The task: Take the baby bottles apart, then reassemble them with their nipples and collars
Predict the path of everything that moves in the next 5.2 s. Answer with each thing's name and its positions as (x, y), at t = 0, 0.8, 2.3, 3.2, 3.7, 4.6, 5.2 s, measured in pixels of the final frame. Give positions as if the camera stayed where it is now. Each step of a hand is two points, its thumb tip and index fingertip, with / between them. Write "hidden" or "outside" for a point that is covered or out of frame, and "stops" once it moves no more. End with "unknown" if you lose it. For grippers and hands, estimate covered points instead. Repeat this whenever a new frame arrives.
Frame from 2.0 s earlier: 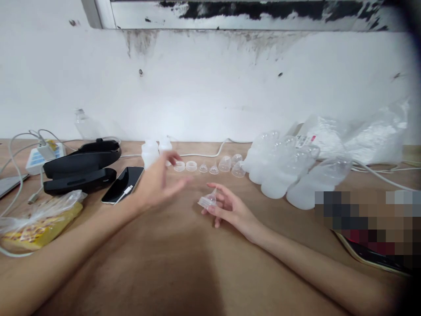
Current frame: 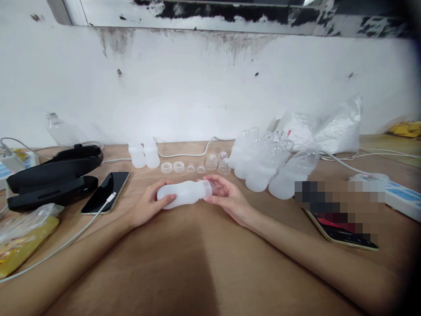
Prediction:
frosted baby bottle: (182, 194) (182, 195) (186, 192) (185, 198) (171, 179) (173, 186) (175, 190)
clear collar with nipple: (207, 188) (206, 195) (210, 191) (207, 195) (192, 171) (193, 178) (196, 185)
clear dome cap: (224, 167) (224, 167) (224, 167) (224, 167) (222, 161) (215, 179) (211, 182)
left hand: (177, 194)/(177, 191) (179, 211)/(178, 184) (174, 202)/(178, 181) (172, 212)/(183, 192) (164, 184)/(164, 172) (162, 178)/(167, 188) (166, 182)/(170, 190)
right hand: (205, 199)/(204, 180) (201, 202)/(199, 187) (206, 198)/(202, 182) (204, 200)/(199, 187) (220, 163)/(220, 154) (221, 174)/(216, 177) (215, 186)/(215, 174)

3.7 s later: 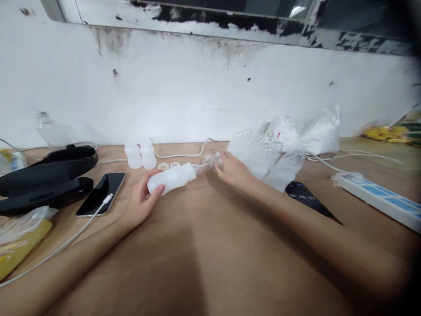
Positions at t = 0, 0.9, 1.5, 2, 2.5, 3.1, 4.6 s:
frosted baby bottle: (170, 180) (172, 186) (174, 190) (177, 194) (180, 195) (221, 166) (224, 162)
clear collar with nipple: (191, 171) (191, 178) (195, 185) (198, 190) (201, 189) (226, 150) (227, 149)
clear dome cap: (218, 162) (212, 179) (209, 182) (209, 190) (213, 189) (228, 144) (229, 143)
left hand: (163, 185)/(163, 173) (161, 179)/(165, 188) (165, 182)/(168, 190) (170, 187)/(172, 189) (172, 190)/(174, 193) (176, 191)/(175, 188) (185, 235)/(193, 201)
right hand: (216, 164)/(216, 155) (218, 174)/(213, 178) (212, 186)/(212, 174) (207, 199)/(201, 182) (207, 200)/(201, 182) (222, 151)/(226, 141) (200, 222)/(190, 197)

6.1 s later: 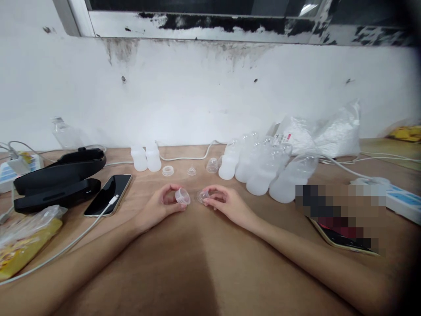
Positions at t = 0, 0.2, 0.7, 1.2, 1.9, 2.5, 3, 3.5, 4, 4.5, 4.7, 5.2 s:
frosted baby bottle: (139, 158) (139, 158) (139, 158) (139, 158) (139, 158) (139, 158) (139, 158) (139, 158) (139, 158) (138, 157) (139, 157) (162, 171)
clear screw collar: (182, 197) (184, 198) (188, 205) (193, 204) (194, 214) (192, 211) (193, 211) (194, 214) (194, 214) (193, 208) (194, 208) (205, 195)
clear silicone nipple: (205, 196) (207, 191) (191, 203) (193, 203) (194, 211) (192, 205) (193, 204) (194, 211) (194, 210) (196, 203) (196, 202) (207, 194)
left hand: (187, 205)/(182, 191) (187, 206)/(184, 193) (193, 217)/(189, 201) (193, 213)/(192, 198) (193, 208)/(193, 210) (189, 215)/(185, 211) (191, 212)/(190, 211) (191, 210)/(192, 210) (191, 212)/(193, 209) (143, 154)/(137, 141) (143, 149)/(142, 146) (168, 185)/(163, 167)
right hand: (204, 200)/(203, 194) (208, 194)/(204, 187) (199, 211)/(184, 203) (199, 198)/(192, 192) (195, 206)/(195, 212) (195, 214)/(195, 207) (197, 212)/(198, 209) (196, 209)/(201, 212) (194, 208)/(195, 197) (196, 206)/(196, 191) (196, 207)/(195, 191) (209, 199)/(203, 181)

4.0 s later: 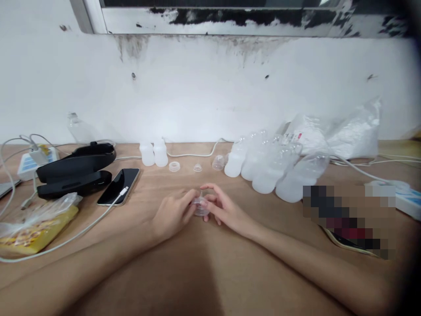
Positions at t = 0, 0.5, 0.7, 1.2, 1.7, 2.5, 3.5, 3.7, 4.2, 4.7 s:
frosted baby bottle: (147, 154) (146, 152) (147, 152) (171, 165) (188, 192) (186, 198) (191, 198) (192, 198) (192, 197) (191, 200)
clear screw collar: (201, 206) (199, 201) (199, 201) (210, 190) (212, 192) (214, 195) (214, 199) (214, 198) (214, 197) (214, 201)
clear silicone nipple: (201, 203) (202, 197) (202, 196) (212, 189) (214, 191) (219, 195) (222, 198) (222, 198) (223, 197) (223, 200)
left hand: (197, 205)/(199, 203) (152, 149)/(146, 136) (151, 144)/(150, 141) (176, 178)/(171, 162) (186, 194)/(188, 188) (185, 197)/(189, 190) (181, 204)/(186, 190) (182, 210)/(190, 191) (181, 208)/(188, 195) (183, 209)/(187, 191)
right hand: (200, 201)/(201, 191) (202, 200)/(202, 186) (202, 200)/(202, 186) (215, 193)/(210, 177) (217, 195)/(211, 183) (213, 205)/(210, 185) (211, 206)/(207, 190) (211, 207)/(207, 190) (212, 205)/(208, 188) (210, 211)/(206, 192)

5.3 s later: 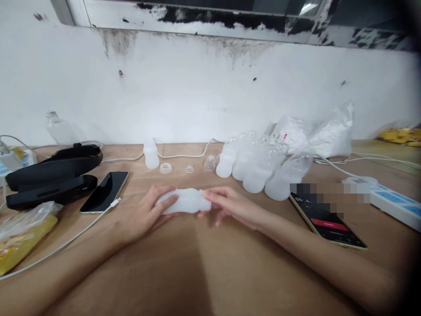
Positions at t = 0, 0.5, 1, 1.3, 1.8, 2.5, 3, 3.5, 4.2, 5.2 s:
frosted baby bottle: (182, 201) (165, 179) (167, 179) (165, 177) (168, 187) (169, 190) (175, 202) (180, 209) (237, 175) (237, 173)
clear screw collar: (205, 200) (184, 169) (185, 170) (183, 167) (186, 177) (187, 181) (199, 199) (204, 204) (244, 157) (242, 155)
clear silicone nipple: (202, 181) (192, 164) (194, 166) (192, 163) (193, 173) (195, 178) (208, 198) (214, 204) hidden hidden
clear dome cap: hidden hidden hidden (205, 159) (210, 188) (212, 185) (212, 198) (215, 204) (248, 150) (246, 146)
clear dome cap: (210, 163) (208, 163) (205, 163) (203, 162) (198, 162) stops
left hand: (171, 210)/(181, 196) (160, 189)/(154, 171) (162, 189)/(157, 172) (158, 187)/(154, 171) (158, 181)/(165, 181) (161, 184)/(168, 185) (172, 193)/(174, 194) (178, 200)/(178, 202) (179, 195)/(180, 194) (167, 172)/(173, 166)
right hand: (203, 190)/(194, 198) (195, 163)/(197, 157) (197, 167)/(198, 161) (209, 161)/(204, 158) (219, 188)/(212, 180) (221, 187)/(214, 177) (212, 209)/(208, 187) (210, 215)/(203, 193) (241, 157)/(247, 148) (187, 173)/(190, 167)

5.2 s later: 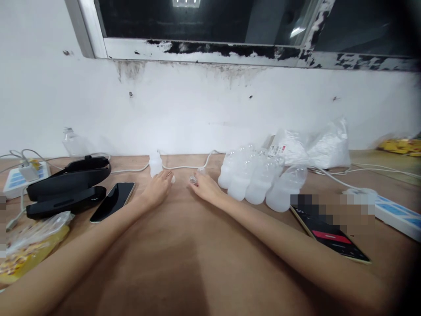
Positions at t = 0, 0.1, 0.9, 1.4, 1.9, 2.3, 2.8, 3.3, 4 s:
clear screw collar: (171, 178) (171, 179) (176, 198) (176, 199) (178, 196) (183, 199) (188, 204) (187, 204) (191, 207)
clear silicone nipple: (193, 180) (193, 180) (196, 199) (196, 202) (199, 195) (204, 189) (193, 195) (189, 203) (191, 205)
left hand: (172, 184)/(177, 178) (175, 183)/(177, 177) (178, 202)/(176, 189) (179, 206)/(177, 192) (181, 202)/(176, 192) (186, 208)/(180, 195) (191, 212)/(185, 200) (191, 214)/(184, 202) (192, 211)/(190, 202)
right hand: (191, 184)/(193, 179) (190, 181)/(193, 179) (197, 203)/(195, 199) (197, 206)/(193, 202) (201, 199)/(200, 194) (205, 193)/(201, 180) (203, 204)/(188, 196) (197, 211)/(183, 208) (190, 204)/(188, 204)

